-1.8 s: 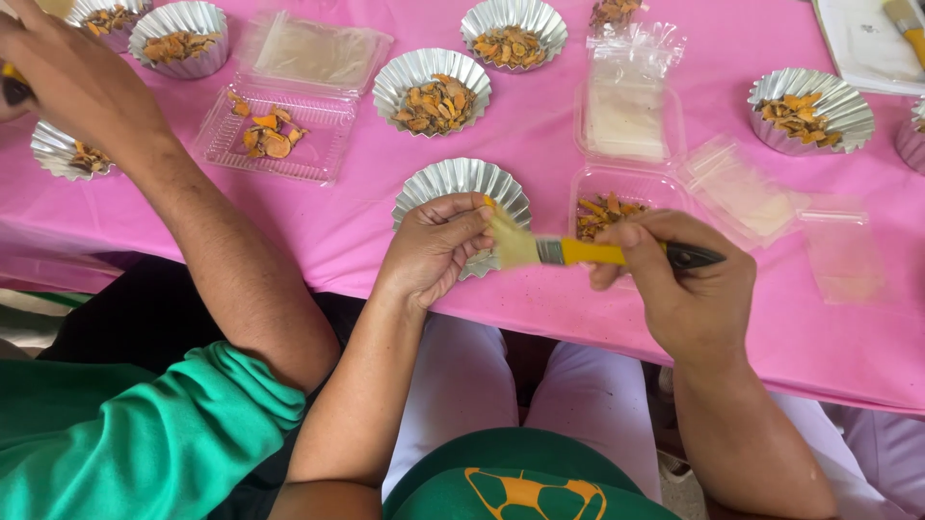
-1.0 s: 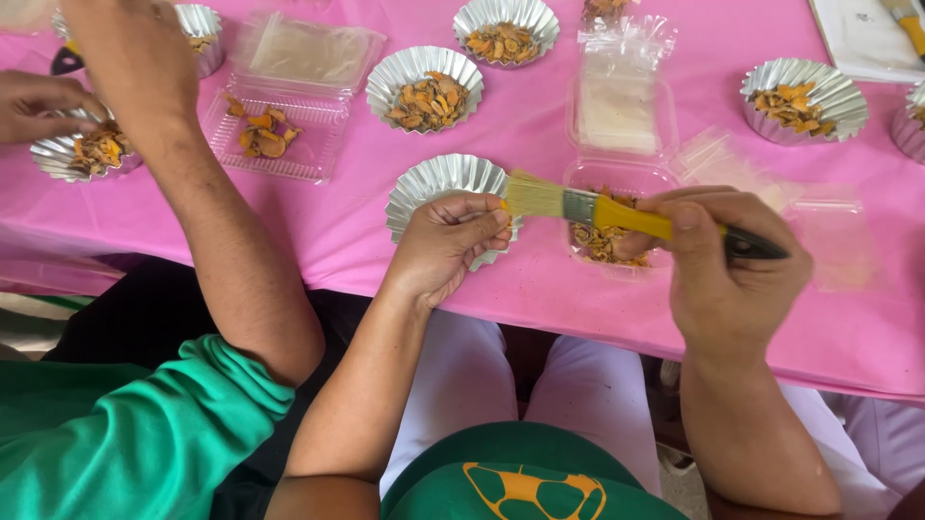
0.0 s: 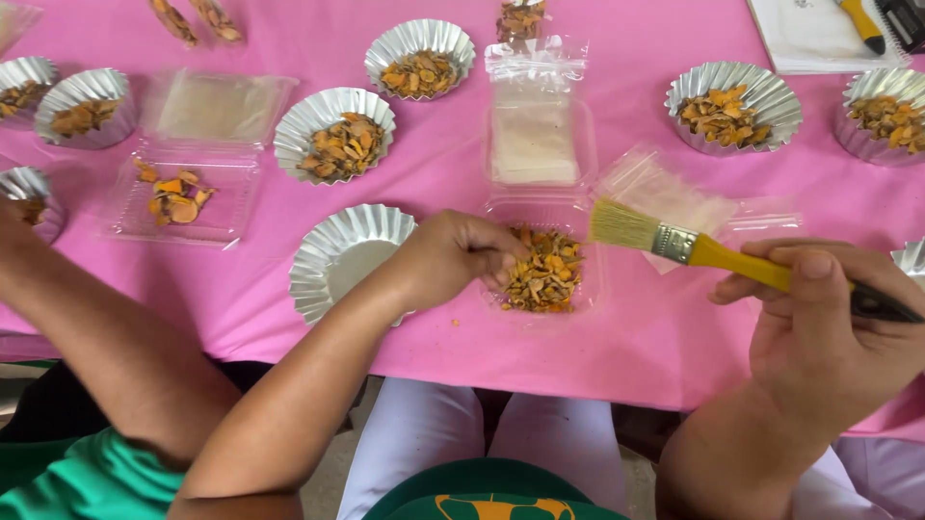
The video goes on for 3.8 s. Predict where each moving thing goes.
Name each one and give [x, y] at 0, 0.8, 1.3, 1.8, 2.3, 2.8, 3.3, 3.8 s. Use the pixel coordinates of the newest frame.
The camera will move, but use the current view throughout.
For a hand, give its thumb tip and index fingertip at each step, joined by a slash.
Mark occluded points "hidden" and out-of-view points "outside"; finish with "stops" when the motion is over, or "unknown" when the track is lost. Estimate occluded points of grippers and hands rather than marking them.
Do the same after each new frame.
yellow-handled paintbrush: [744, 264] [798, 331] [776, 272] [715, 265] [723, 266] stops
empty fluted metal tin: [361, 267] [361, 267] [361, 267] [361, 267] [361, 267] [445, 248] [468, 209] outside
left hand: [504, 261]/[525, 255] [386, 223]/[413, 197] [456, 332]/[435, 332] [415, 408]/[461, 369] [479, 442]/[491, 428] [515, 441]/[525, 432] [510, 439]/[517, 423] [504, 421]/[509, 404]
right hand: [816, 249]/[780, 258] [895, 355]/[844, 343] [770, 281]/[769, 286] [729, 320]/[694, 267] [507, 227]/[490, 206] [508, 217]/[508, 213] [537, 188]/[537, 185] outside

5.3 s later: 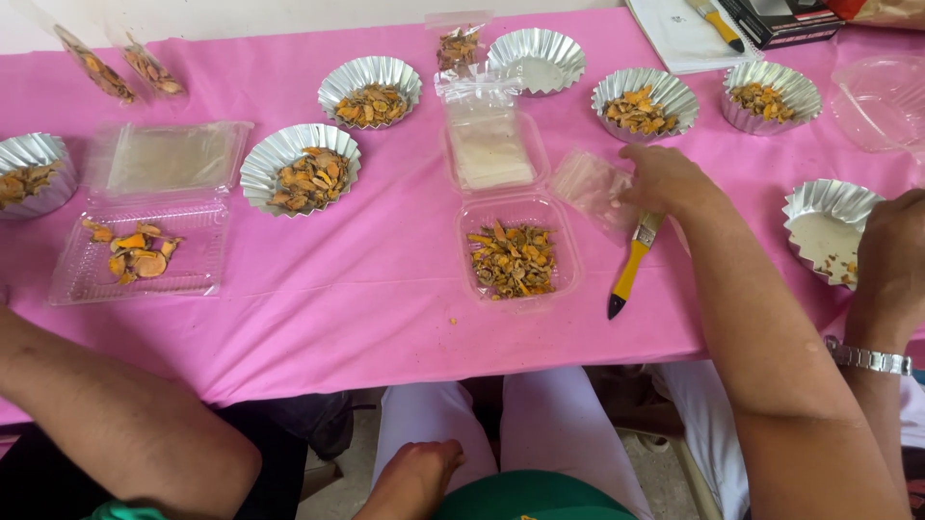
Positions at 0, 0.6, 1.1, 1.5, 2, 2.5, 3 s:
small clear zip bag: [604, 191] [624, 132] [514, 277] [419, 302] [376, 304] [413, 319] [413, 308]
left hand: [456, 466]/[448, 471] [470, 465]/[445, 477] [452, 306]/[460, 279] [382, 315]/[380, 306] [427, 331]/[416, 334] [452, 373]/[402, 253] [447, 348]/[395, 243]
right hand: [620, 201]/[620, 152] [656, 130]/[664, 128] [558, 233]/[544, 225] [476, 265]/[468, 255] [417, 303]/[408, 305] [434, 304]/[435, 302] [436, 279]/[436, 287]

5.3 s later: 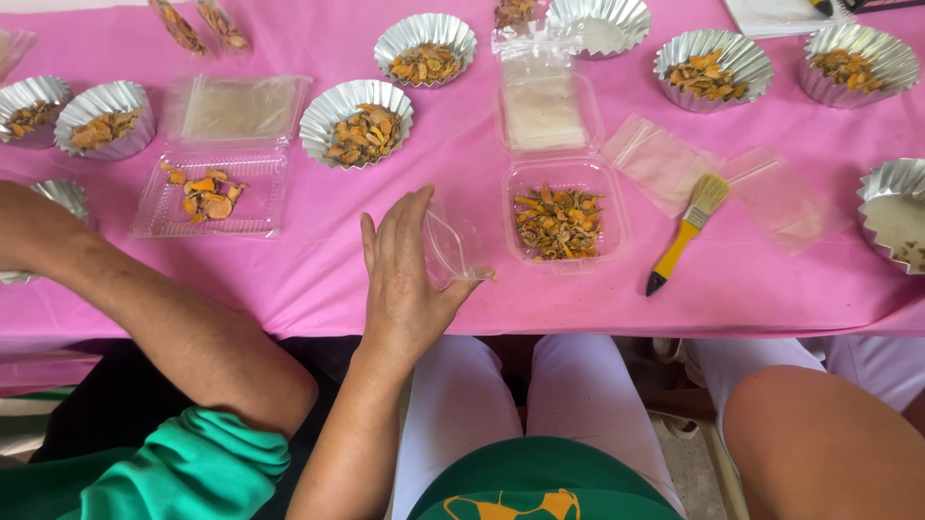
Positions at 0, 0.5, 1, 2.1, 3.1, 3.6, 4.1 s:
small clear zip bag: [449, 243] [456, 241] [450, 228] [492, 198] [512, 191] [522, 186] [533, 192]
pinch of dried turmeric slices: hidden hidden hidden hidden [559, 188] [574, 169] [566, 175]
left hand: [493, 273]/[427, 193] [500, 270]/[435, 190] [487, 257]/[426, 179] [494, 241]/[484, 147] [511, 234]/[506, 142] [522, 231]/[516, 138] [537, 236]/[529, 143]

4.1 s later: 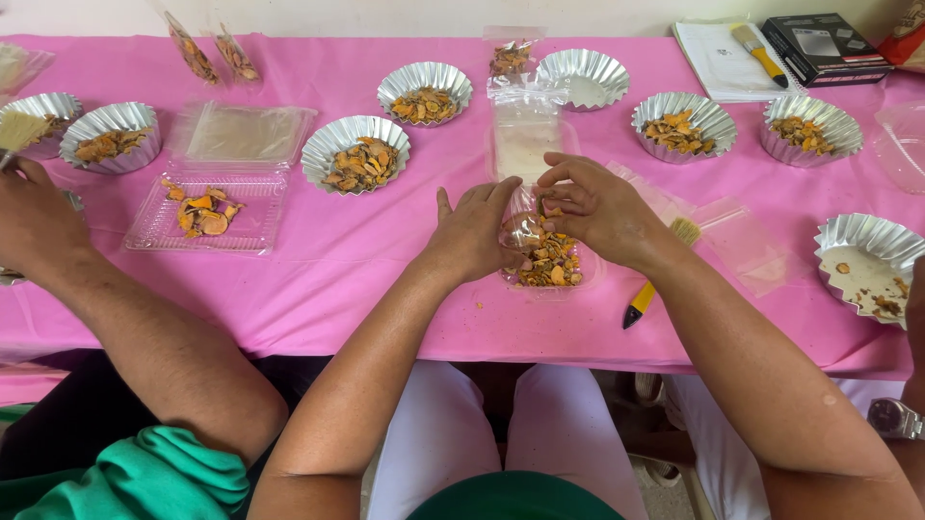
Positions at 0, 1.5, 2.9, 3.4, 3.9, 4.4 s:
left hand: [522, 266]/[516, 181] [509, 249]/[506, 166] [523, 263]/[520, 178] [527, 257]/[518, 170] [550, 249]/[523, 163] [556, 267]/[525, 150]
right hand: [545, 231]/[542, 187] [548, 279]/[529, 247] [551, 205]/[540, 184] [537, 205]/[528, 196] [533, 188]/[535, 209] [538, 214]/[530, 213]

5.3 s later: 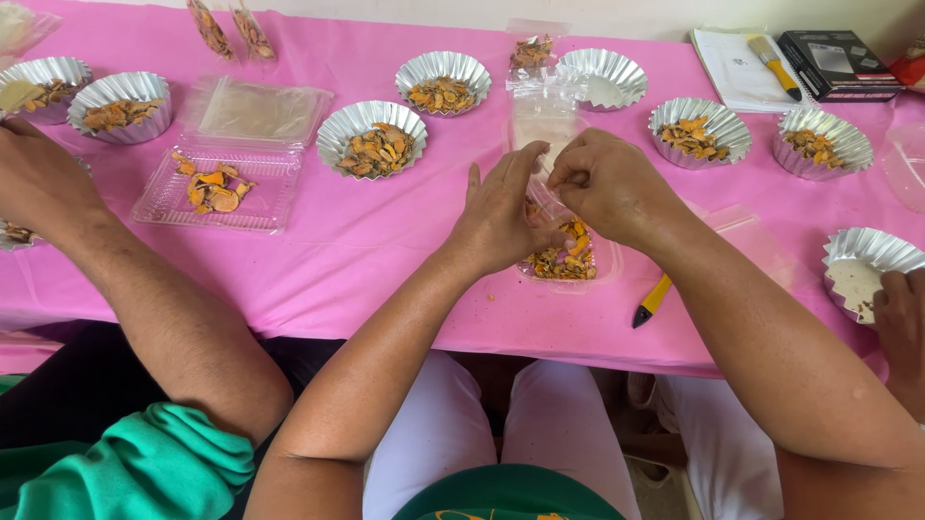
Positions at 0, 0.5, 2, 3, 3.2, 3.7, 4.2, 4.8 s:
small clear zip bag: [542, 208] [539, 206] [498, 202] [539, 211] [539, 208] [539, 204] [545, 204] [491, 154]
pinch of dried turmeric slices: hidden hidden hidden [568, 200] [562, 183] [551, 195] [546, 200] hidden
left hand: [566, 247]/[545, 146] [563, 252]/[542, 149] [514, 243]/[503, 155] [536, 244]/[540, 165] [543, 244]/[544, 162] [553, 239]/[540, 154] [556, 241]/[551, 155] [532, 190]/[491, 102]
right hand: [564, 194]/[553, 191] [572, 197]/[540, 192] [556, 241]/[541, 233] [570, 209]/[565, 192] [569, 195]/[563, 165] [590, 176]/[585, 163] [571, 182]/[569, 171] [568, 212]/[560, 193]

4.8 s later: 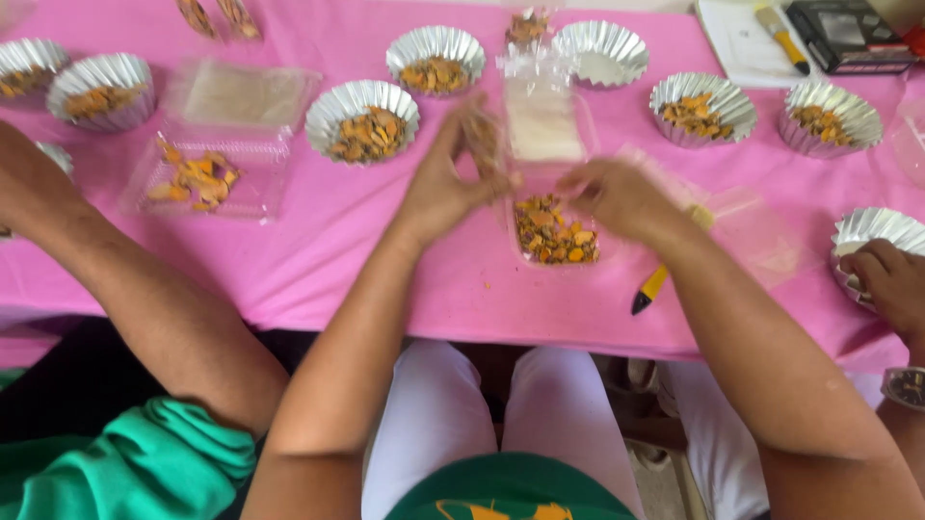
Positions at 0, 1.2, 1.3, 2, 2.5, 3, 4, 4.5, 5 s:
small clear zip bag: [483, 142] [532, 190] [537, 187] [542, 186] [536, 188] [529, 181] [551, 189] [543, 190] [553, 187]
large dried turmeric slice: hidden [581, 144] [573, 151] [552, 170] hidden hidden [543, 189] [529, 197] [536, 200]
left hand: [526, 178]/[482, 87] [546, 226]/[534, 132] [553, 229]/[544, 134] [558, 227]/[548, 138] [552, 227]/[540, 141] [552, 217]/[532, 132] [545, 176]/[548, 142] [538, 157]/[555, 146] [524, 144]/[546, 130]
right hand: [564, 200]/[556, 180] [567, 166]/[560, 129] [563, 173]/[558, 130] [568, 168]/[563, 158] [567, 177]/[548, 163] [543, 171]/[542, 170] [564, 173]/[553, 164] [566, 185]/[556, 201] [582, 176]/[566, 175]

